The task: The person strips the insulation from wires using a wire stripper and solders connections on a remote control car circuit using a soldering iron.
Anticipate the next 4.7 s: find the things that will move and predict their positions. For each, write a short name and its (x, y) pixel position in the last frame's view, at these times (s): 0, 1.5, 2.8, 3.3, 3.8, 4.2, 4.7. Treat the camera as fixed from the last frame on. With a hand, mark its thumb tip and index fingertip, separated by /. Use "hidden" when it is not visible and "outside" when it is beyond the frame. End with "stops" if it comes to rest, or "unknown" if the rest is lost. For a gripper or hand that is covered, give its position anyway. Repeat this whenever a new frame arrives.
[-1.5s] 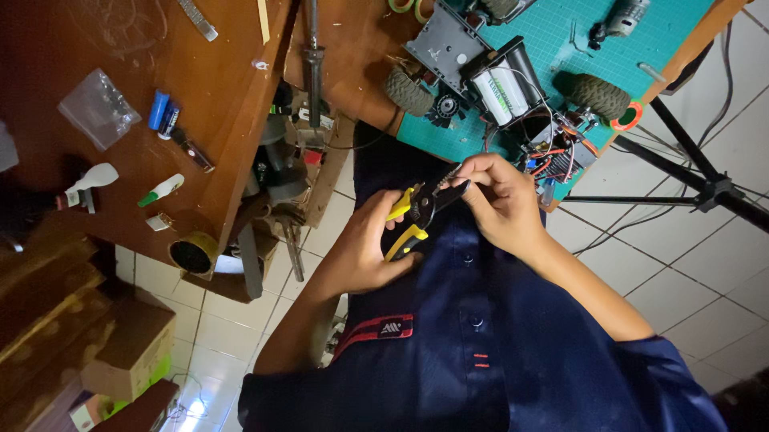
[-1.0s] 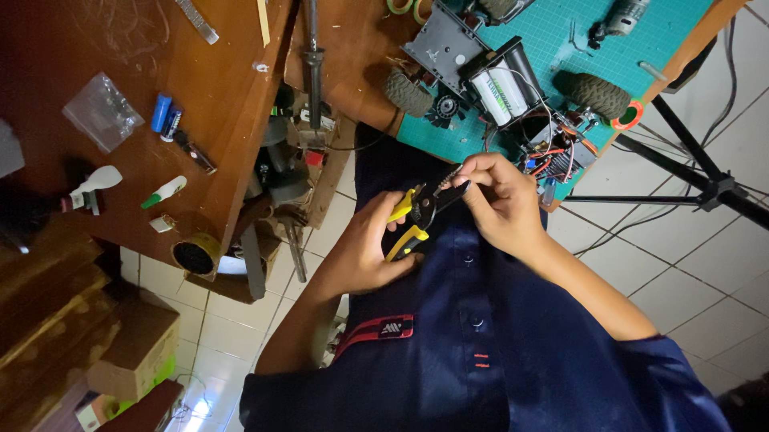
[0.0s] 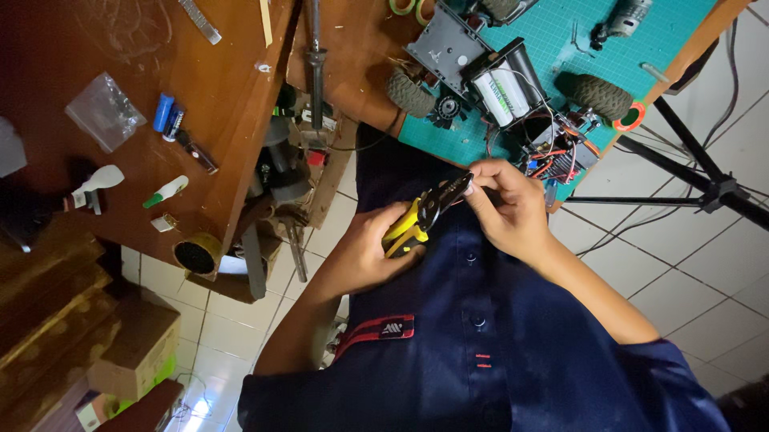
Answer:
yellow-handled wire stripper: (422, 214) (226, 67) (408, 196) (429, 200) stops
left hand: (424, 251)/(418, 212) (254, 94)/(203, 62) (390, 240)/(370, 174) (409, 248)/(402, 181) (413, 249)/(412, 192) (415, 245)/(409, 199) (416, 246)/(411, 205)
right hand: (466, 184)/(471, 176) (476, 186)/(467, 199) (477, 170)/(456, 173) (462, 187)/(459, 183) (464, 185)/(461, 180) (465, 184)/(463, 183) (467, 186)/(465, 188)

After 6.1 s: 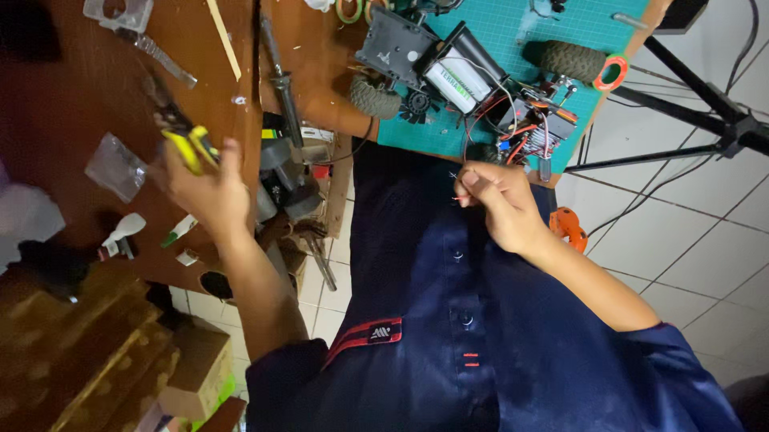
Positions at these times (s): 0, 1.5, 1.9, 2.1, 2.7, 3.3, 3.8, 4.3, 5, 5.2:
yellow-handled wire stripper: (180, 130) (192, 111) stops
small blue circuit board: hidden (525, 154) (547, 157) stops
left hand: (231, 140)/(182, 122) (470, 166)/(473, 147) (534, 162)/(551, 142) (536, 160)/(552, 133) (534, 157)/(534, 136) (534, 158)/(534, 140) stops
right hand: (471, 174)/(463, 200) (530, 166)/(563, 183) (560, 157)/(596, 167) (564, 155)/(599, 162) (564, 156)/(593, 162) (563, 155)/(590, 158) (564, 158)/(587, 161) stops

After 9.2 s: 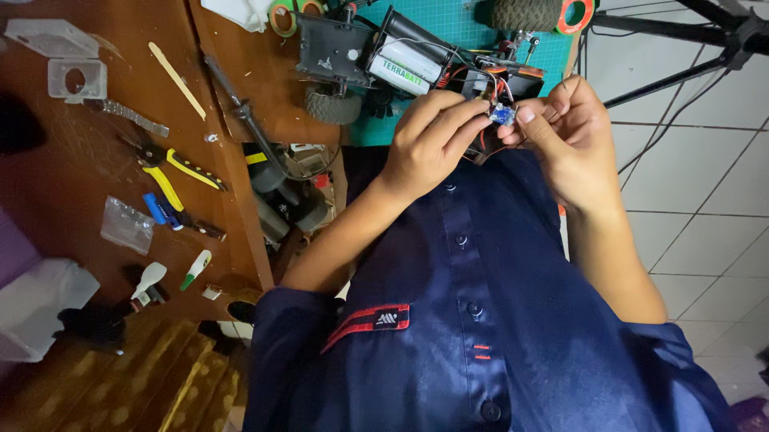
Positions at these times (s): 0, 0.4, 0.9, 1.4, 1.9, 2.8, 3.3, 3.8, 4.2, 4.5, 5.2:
small blue circuit board: (502, 115) (501, 118) (500, 120) (499, 121) (497, 122) (498, 121) (500, 120) (499, 124) (499, 125) (504, 122) (525, 120)
left hand: (486, 118)/(482, 100) (485, 122)/(484, 105) (485, 122)/(483, 105) (483, 122)/(480, 105) (366, 91)/(353, 71) (397, 56)/(394, 46) (392, 72)/(392, 58) (402, 70)/(413, 27) (415, 42)/outside (464, 113)/(511, 22) (513, 125)/(521, 109)
right hand: (527, 107)/(553, 108) (525, 115)/(555, 117) (523, 121)/(555, 123) (522, 124)/(555, 120) (516, 129)/(551, 126) (517, 128)/(553, 124) (518, 127)/(553, 125) (516, 130)/(551, 128) (521, 128)/(553, 129) (526, 125)/(553, 127) (516, 131)/(563, 136)

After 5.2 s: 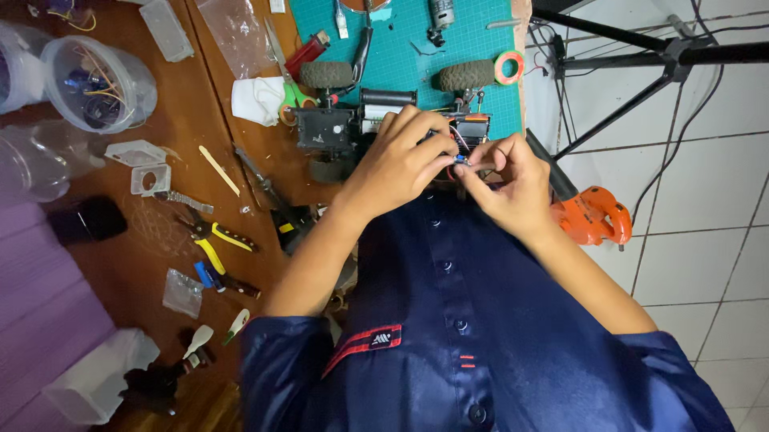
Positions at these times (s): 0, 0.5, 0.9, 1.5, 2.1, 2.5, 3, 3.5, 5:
small blue circuit board: (461, 160) (466, 154) (466, 151) (432, 164) (429, 165) (432, 171) (433, 172) (434, 172) (448, 172)
left hand: (449, 165)/(449, 153) (455, 156)/(452, 149) (455, 152)/(452, 147) (430, 175)/(421, 162) (425, 173)/(420, 165) (425, 178)/(428, 172) (424, 181)/(434, 174) (423, 182)/(434, 176) (284, 197)/(276, 191)
right hand: (463, 168)/(499, 167) (466, 157)/(502, 169) (466, 153)/(502, 168) (450, 184)/(484, 194) (457, 181)/(483, 176) (453, 180)/(481, 174) (449, 183)/(476, 174) (446, 184)/(475, 175) (462, 176)/(488, 169)

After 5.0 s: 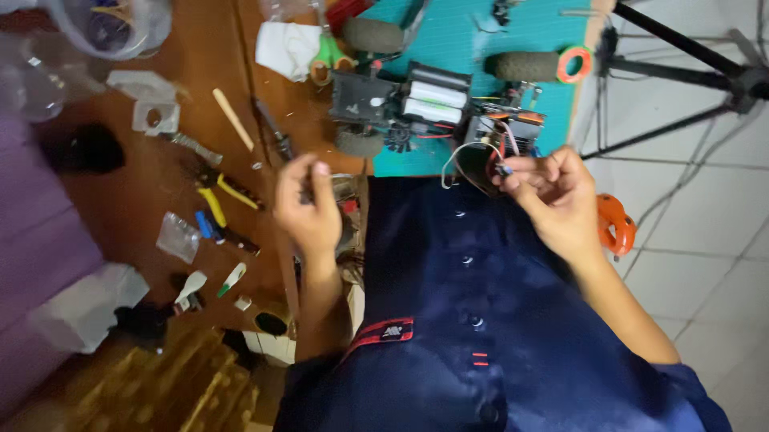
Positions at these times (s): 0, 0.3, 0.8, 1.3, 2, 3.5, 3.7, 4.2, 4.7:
soldering iron: (284, 145) (292, 140) (278, 158) (406, 210) (414, 199) (419, 199) (418, 197) (422, 195) (427, 194)
left hand: (321, 165)/(313, 158) (289, 151)/(272, 153) (298, 158)/(288, 158) (406, 219)/(399, 195) (413, 211)/(408, 187) stops
right hand: (517, 178)/(548, 176) (510, 187)/(546, 179) (498, 185)/(541, 181) (495, 179)/(539, 186) (491, 176)/(532, 189) (487, 172)/(526, 179) (488, 172)/(526, 178) (489, 172)/(531, 176) (498, 171)/(537, 174)

